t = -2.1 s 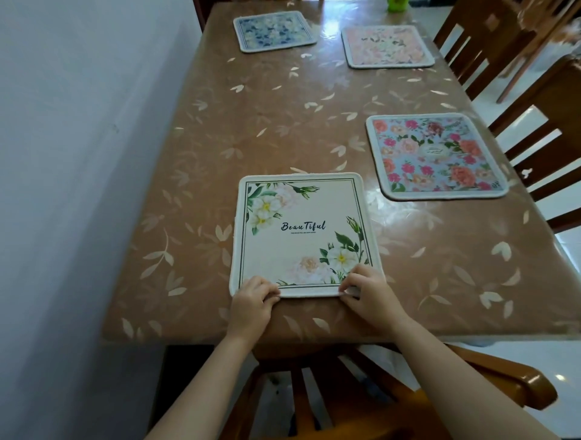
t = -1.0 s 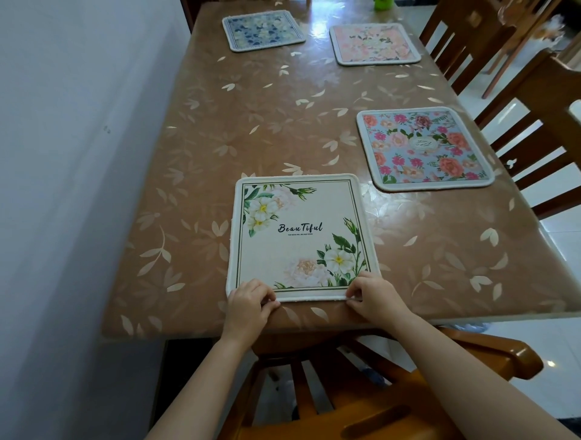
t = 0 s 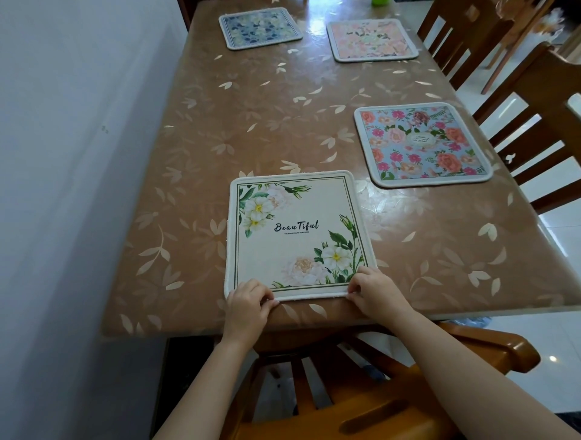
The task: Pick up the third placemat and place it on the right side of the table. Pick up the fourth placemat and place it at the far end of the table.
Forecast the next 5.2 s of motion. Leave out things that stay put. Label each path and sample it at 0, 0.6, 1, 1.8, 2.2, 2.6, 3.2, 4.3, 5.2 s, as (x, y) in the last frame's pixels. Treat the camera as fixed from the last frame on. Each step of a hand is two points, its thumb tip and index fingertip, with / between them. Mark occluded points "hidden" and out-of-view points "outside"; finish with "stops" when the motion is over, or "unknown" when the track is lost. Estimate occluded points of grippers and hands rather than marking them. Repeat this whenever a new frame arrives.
left hand: (276, 301)/(271, 301) (258, 294)/(257, 285) (257, 285)/(253, 257) (284, 215)/(279, 191) (280, 189)/(272, 171) (282, 225)/(273, 201) (295, 271)/(282, 241) (420, 284)/(419, 260) outside
right hand: (346, 291)/(349, 288) (347, 290)/(350, 291) (353, 278)/(351, 256) (290, 225)/(287, 196) (293, 193)/(302, 170) (304, 226)/(315, 198) (309, 276)/(322, 241) (443, 278)/(442, 249) outside

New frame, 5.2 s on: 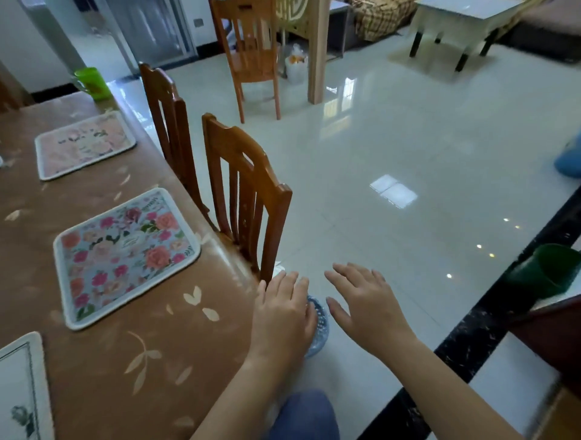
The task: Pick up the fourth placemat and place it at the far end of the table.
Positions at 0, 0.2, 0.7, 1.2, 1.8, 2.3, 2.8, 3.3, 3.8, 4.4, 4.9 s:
left hand: (310, 313)/(304, 284) (338, 279)/(333, 254) (354, 178)/(348, 162) (350, 108)/(345, 94) (292, 74)/(282, 66) (214, 43)/(203, 42) (177, 24)/(168, 20) (133, 24)/(124, 21) (71, 26)/(61, 25) (1, 23)/outside outside
right hand: (331, 307)/(332, 280) (360, 276)/(361, 252) (379, 170)/(378, 153) (371, 93)/(368, 82) (301, 57)/(292, 50) (222, 38)/(214, 32) (186, 23)/(180, 19) (139, 17)/(132, 13) (75, 19)/(67, 17) (4, 17)/outside outside

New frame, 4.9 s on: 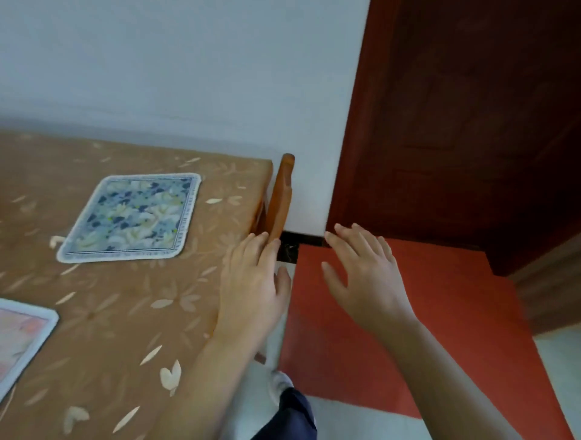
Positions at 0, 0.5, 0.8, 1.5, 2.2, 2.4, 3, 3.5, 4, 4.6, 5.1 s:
blue floral placemat with lettered border: (135, 216) (135, 216) (135, 216) (135, 216) (135, 216) (135, 216) (141, 207) (143, 210) (141, 208) (158, 196) (169, 190)
left hand: (277, 270)/(273, 243) (214, 211)/(204, 194) (179, 211)/(164, 200) (182, 241)/(165, 240) (186, 241)/(171, 240) (182, 240)/(171, 239) (178, 232)/(170, 229) (186, 244)/(173, 243) (171, 243)/(169, 240) (190, 213)/(188, 210) (203, 202)/(200, 198)
right hand: (327, 264)/(330, 236) (243, 190)/(237, 173) (194, 183)/(182, 172) (185, 223)/(167, 216) (188, 236)/(174, 229) (182, 233)/(174, 229) (183, 218)/(182, 221) (186, 241)/(174, 235) (177, 234)/(173, 232) (208, 183)/(206, 182) (213, 177)/(213, 176)

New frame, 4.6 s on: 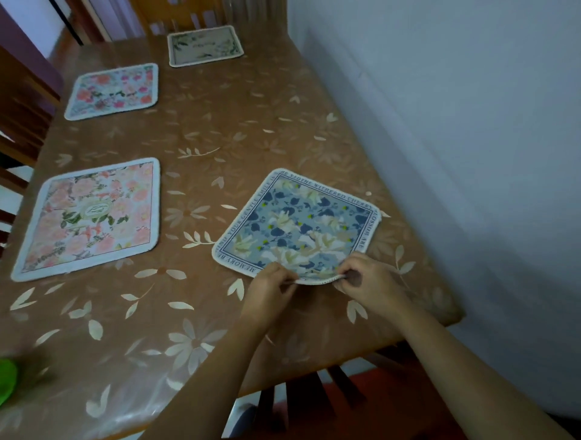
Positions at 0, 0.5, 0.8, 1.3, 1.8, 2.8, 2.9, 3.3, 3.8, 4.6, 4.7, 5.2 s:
blue floral placemat with lettered border: (299, 227) (314, 231) (319, 234) (277, 229) (227, 180) (262, 264) (263, 264) (264, 266) (265, 272) stops
left hand: (293, 284)/(294, 279) (317, 286)/(319, 279) (317, 276)/(318, 272) (268, 261)/(266, 255) (194, 193)/(193, 185) (255, 334)/(253, 326) (252, 335)/(253, 327) (247, 343)/(249, 335) (252, 347)/(257, 344) (263, 342)/(235, 300) (269, 340)/(233, 300) (269, 308)/(251, 276)
right hand: (341, 279)/(340, 276) (355, 279)/(355, 278) (357, 279)/(359, 277) (304, 256)/(304, 252) (255, 173)/(256, 171) (302, 321)/(303, 314) (309, 319)/(306, 312) (323, 316)/(317, 316) (328, 322)/(321, 320) (307, 332)/(305, 291) (297, 331)/(302, 287) (277, 327)/(274, 279)

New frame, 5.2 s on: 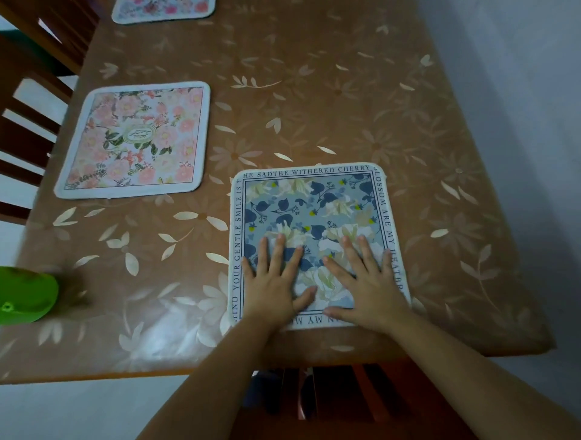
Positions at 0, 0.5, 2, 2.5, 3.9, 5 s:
left hand: (314, 284)/(298, 244) (304, 220)/(297, 191) (308, 283)/(291, 251) (302, 294)/(293, 261) outside (123, 359)/(117, 326)
right hand: (321, 308)/(324, 253) (308, 228)/(307, 190) (326, 279)/(343, 246) (320, 294)/(328, 265) outside (170, 346)/(182, 313)

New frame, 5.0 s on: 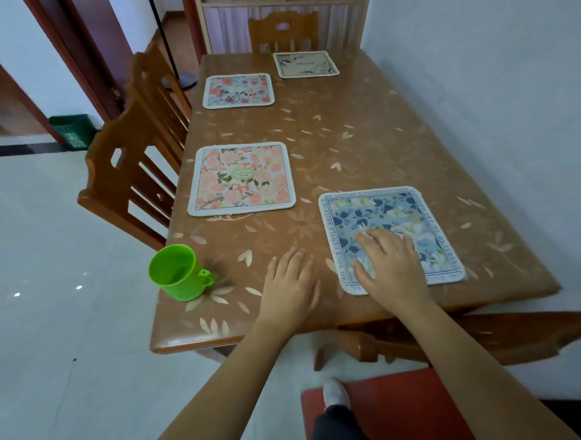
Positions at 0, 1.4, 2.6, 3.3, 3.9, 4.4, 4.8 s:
left hand: (311, 288)/(308, 264) (368, 296)/(363, 280) (362, 296)/(361, 290) (375, 278)/(367, 248) (372, 274)/(355, 239) (308, 297)/(303, 268) (202, 341)/(197, 307)
right hand: (358, 262)/(363, 242) (407, 290)/(402, 269) (418, 295)/(411, 276) (374, 264)/(369, 239) (366, 248)/(367, 226) (333, 278)/(336, 252) (231, 303)/(232, 274)

